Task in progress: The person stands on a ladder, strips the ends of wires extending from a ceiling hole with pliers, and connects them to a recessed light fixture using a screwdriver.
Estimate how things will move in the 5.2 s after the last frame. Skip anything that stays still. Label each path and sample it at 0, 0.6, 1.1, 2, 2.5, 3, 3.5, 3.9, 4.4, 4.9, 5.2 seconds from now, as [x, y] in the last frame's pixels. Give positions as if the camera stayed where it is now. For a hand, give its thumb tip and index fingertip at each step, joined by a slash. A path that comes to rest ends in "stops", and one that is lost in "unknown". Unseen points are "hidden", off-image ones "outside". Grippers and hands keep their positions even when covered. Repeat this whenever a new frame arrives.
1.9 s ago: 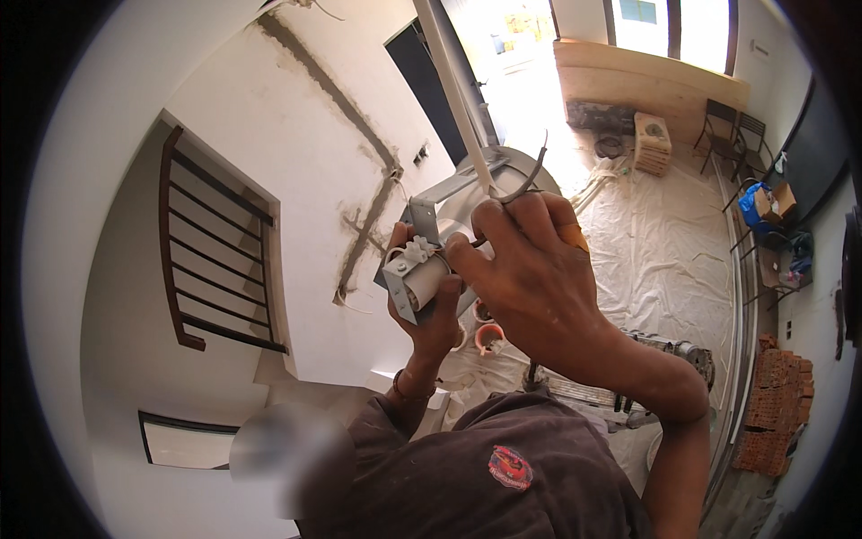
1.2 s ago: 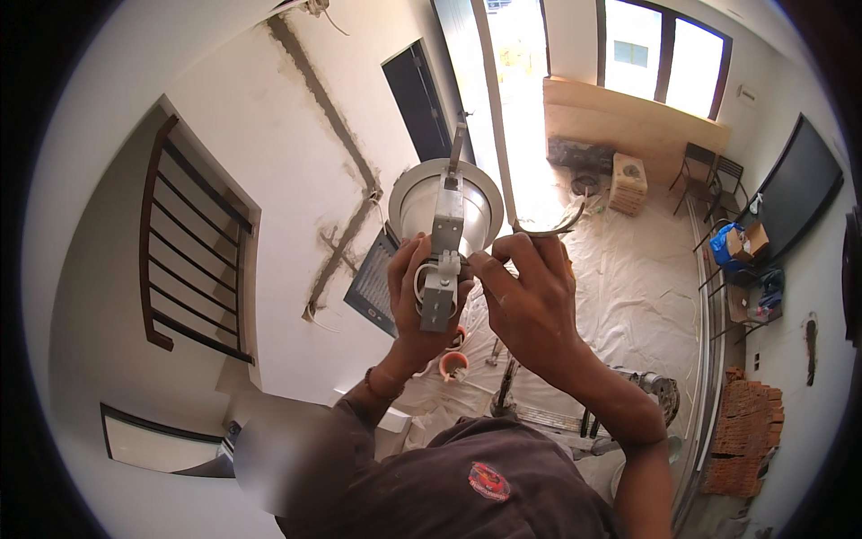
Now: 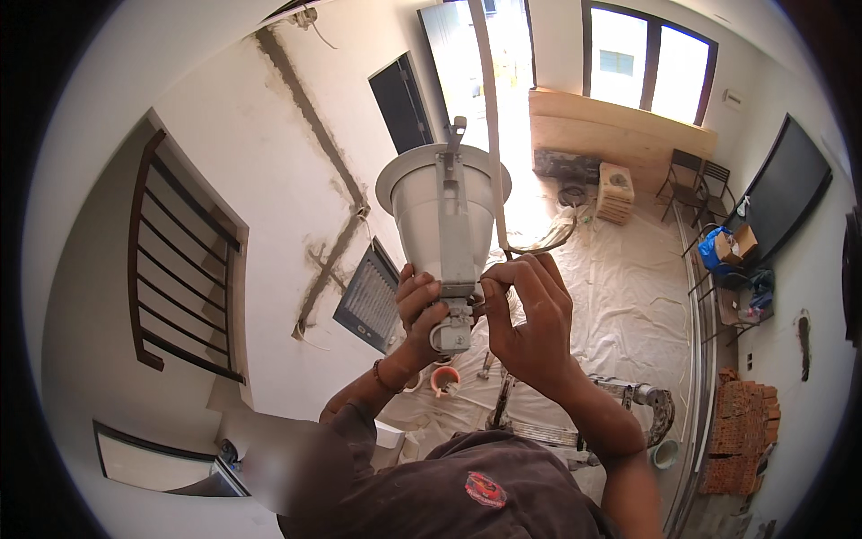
silver recessed light fixture: [444, 222] [439, 225] [435, 232] [453, 232] [450, 267] [533, 359] [555, 398] [542, 405] stops
white electrical cable with split wire ends: [502, 237] [500, 243] [500, 239] [525, 231] [573, 211] [450, 261] stops
black wire stripper pliers: hidden hidden hidden hidden hidden hidden [622, 413] [619, 413] [621, 402] [600, 391] [601, 357]
left hand: [478, 308]/[442, 304] [478, 310]/[442, 309] [475, 302]/[426, 295] [488, 295]/[440, 279] [436, 290]/[401, 270] [509, 330]/[510, 323] [566, 410]/[558, 382] [558, 409]/[542, 388] [560, 417]/[537, 388] [453, 282]/[458, 253] [455, 274]/[468, 253]
right hand: [491, 290]/[489, 280] [490, 285]/[487, 274] [484, 308]/[472, 291] [505, 277]/[502, 282] [559, 243]/[550, 250] [625, 300]/[607, 297] [586, 436]/[592, 431] [601, 438]/[614, 421] [612, 419]/[624, 403] [601, 418]/[605, 403] [601, 385]/[600, 382]

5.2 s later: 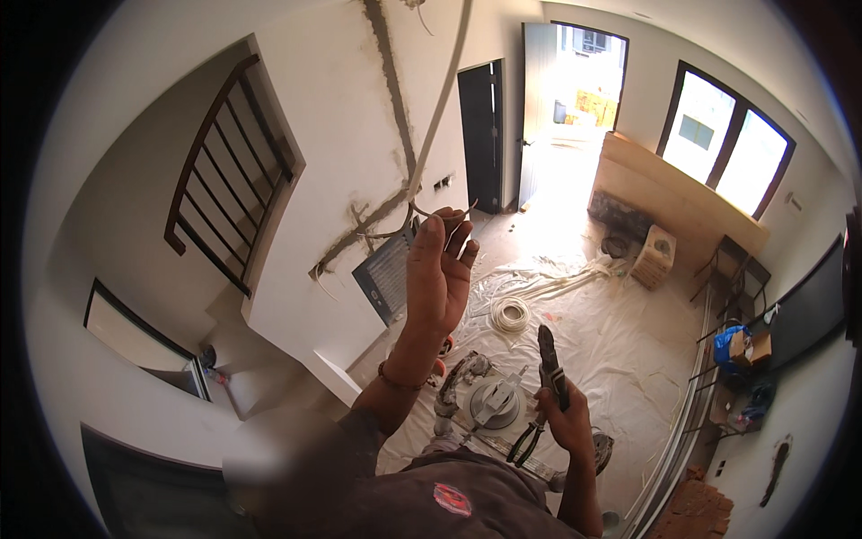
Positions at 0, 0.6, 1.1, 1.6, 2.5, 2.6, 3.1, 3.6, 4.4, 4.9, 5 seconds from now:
white electrical cable with split wire ends: [411, 197] [389, 203] [392, 202] [394, 202] [462, 223] [478, 231] [476, 226] [458, 226] [455, 225] [447, 215] [448, 215]
black wire stripper pliers: [552, 368] [512, 284] [508, 283] [506, 284] [563, 281] [573, 294] [575, 319] [554, 312] [551, 311] [598, 319] [592, 363]
left hand: [430, 222]/[447, 213] [407, 238]/[425, 241] unknown
right hand: [542, 393]/[543, 392] [515, 319]/[518, 317] [513, 317]/[518, 314] [508, 314]/[520, 312] [563, 295]/[546, 311] [572, 310]/[560, 321] [566, 347]/[569, 338] [552, 344]/[558, 342] [547, 340]/[557, 338] [583, 335]/[581, 325] [583, 372]/[580, 364]

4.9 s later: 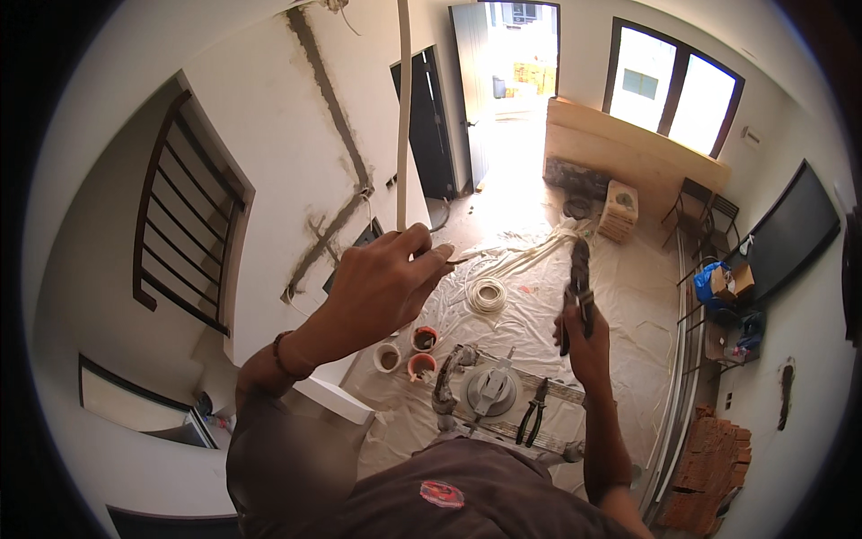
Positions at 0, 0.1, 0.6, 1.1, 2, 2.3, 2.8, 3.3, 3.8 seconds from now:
silver recessed light fixture: [492, 387] [492, 387] [492, 387] [492, 387] [492, 387] [494, 387] [487, 386] [513, 381] [482, 354]
white electrical cable with split wire ends: [401, 222] [402, 222] [358, 213] stops
black wire stripper pliers: [578, 291] [580, 333] [564, 422] stops
clear-handled screwdriver with black shaft: hidden hidden hidden hidden hidden [489, 519] [515, 516] [550, 511] [570, 415]
left hand: [439, 276]/[451, 252] [439, 274]/[449, 251] [354, 261]/[330, 231] [384, 414]/[475, 485] [469, 394]/[496, 351] [475, 406]/[507, 358] [484, 407]/[501, 366] [505, 383]/[518, 341] [461, 335]/[459, 288]
right hand: [565, 310]/[561, 300] [573, 344]/[568, 337] [545, 437]/[563, 432] [550, 433]/[567, 429] [522, 439]/[525, 436] [499, 515]/[501, 510] [493, 500]/[492, 507] [596, 503]/[580, 500] [561, 413]/[555, 428]

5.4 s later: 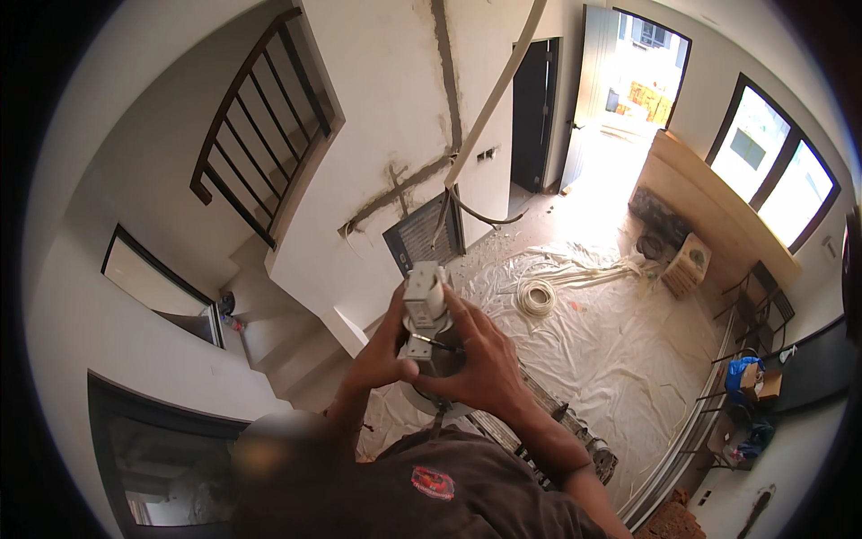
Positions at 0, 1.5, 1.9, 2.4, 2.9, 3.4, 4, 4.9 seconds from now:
silver recessed light fixture: [431, 337] [350, 350] [349, 354] [360, 357] [382, 350] [407, 327] [414, 239] [435, 217]
white electrical cable with split wire ends: [450, 181] [464, 204] [461, 225] [465, 230] [474, 237] [499, 229] [511, 226] [563, 195]
clear-handled screwdriver with black shaft: [451, 348] hidden [426, 345] [434, 360] [435, 364] [463, 337] [484, 315] [546, 310]
left hand: [415, 373]/[415, 280] [245, 333]/[321, 271] [282, 328]/[350, 241] [291, 350]/[348, 242] [317, 375]/[339, 239] [398, 414]/[362, 265] [426, 353]/[427, 298] [478, 317]/[477, 272]
right hand: [407, 381]/[449, 283] [413, 270]/[392, 242] [433, 308]/[392, 271] [434, 313]/[409, 294] [438, 319]/[418, 299] [478, 304]/[451, 282] [494, 302]/[476, 283] [494, 285]/[522, 240]

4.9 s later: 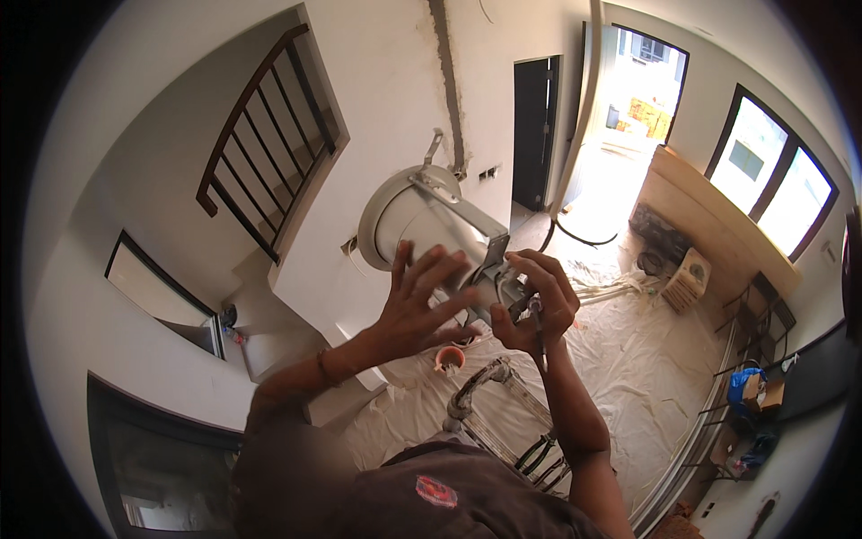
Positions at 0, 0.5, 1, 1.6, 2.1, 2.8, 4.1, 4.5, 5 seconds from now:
silver recessed light fixture: [431, 236] [420, 232] [455, 208] [467, 197] [460, 201] [452, 200] stops
white electrical cable with split wire ends: [555, 213] [534, 227] [561, 191] stops
clear-handled screwdriver with black shaft: [539, 323] [508, 349] [574, 301] [545, 422] [682, 319] [616, 222] [613, 211] [608, 210] [594, 204]
left hand: [474, 332]/[472, 289] [411, 268]/[449, 253] [456, 239]/[454, 220] [458, 230]/[473, 218] [511, 265]/[466, 238] [448, 239]/[461, 229] [455, 232]/[457, 215] stops
right hand: [489, 300]/[515, 257] [461, 316]/[485, 274] [552, 290]/[579, 236] [541, 439]/[546, 432] [728, 330]/[765, 305] [644, 264]/[692, 217] [621, 244]/[671, 210] [617, 233]/[654, 206] [620, 233]/[616, 207]

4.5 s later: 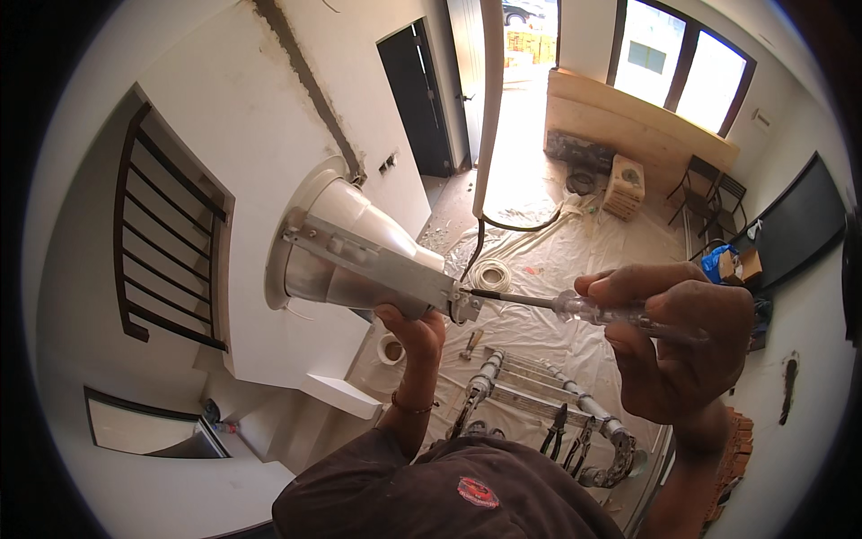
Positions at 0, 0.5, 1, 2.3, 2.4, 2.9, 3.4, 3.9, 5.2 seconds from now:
silver recessed light fixture: [357, 253] [355, 248] [367, 247] [374, 238] [373, 237] [371, 232] [382, 223] [372, 225] [370, 223]
clear-handled screwdriver with black shaft: [572, 306] [546, 295] [532, 299] [562, 285] [579, 279] [514, 287] [512, 279] [519, 290] [489, 312]
left hand: [369, 311]/[368, 269] [369, 302]/[363, 265] [380, 299]/[371, 257] [382, 289]/[380, 253] unknown
right hand: [590, 332]/[650, 297] [593, 321]/[585, 303] [574, 322]/[536, 300] [559, 312]/[463, 286] [556, 310]/[481, 280] [568, 291]/[565, 294] [574, 291]/[575, 288] [582, 301]/[542, 287] [551, 340]/[510, 308]

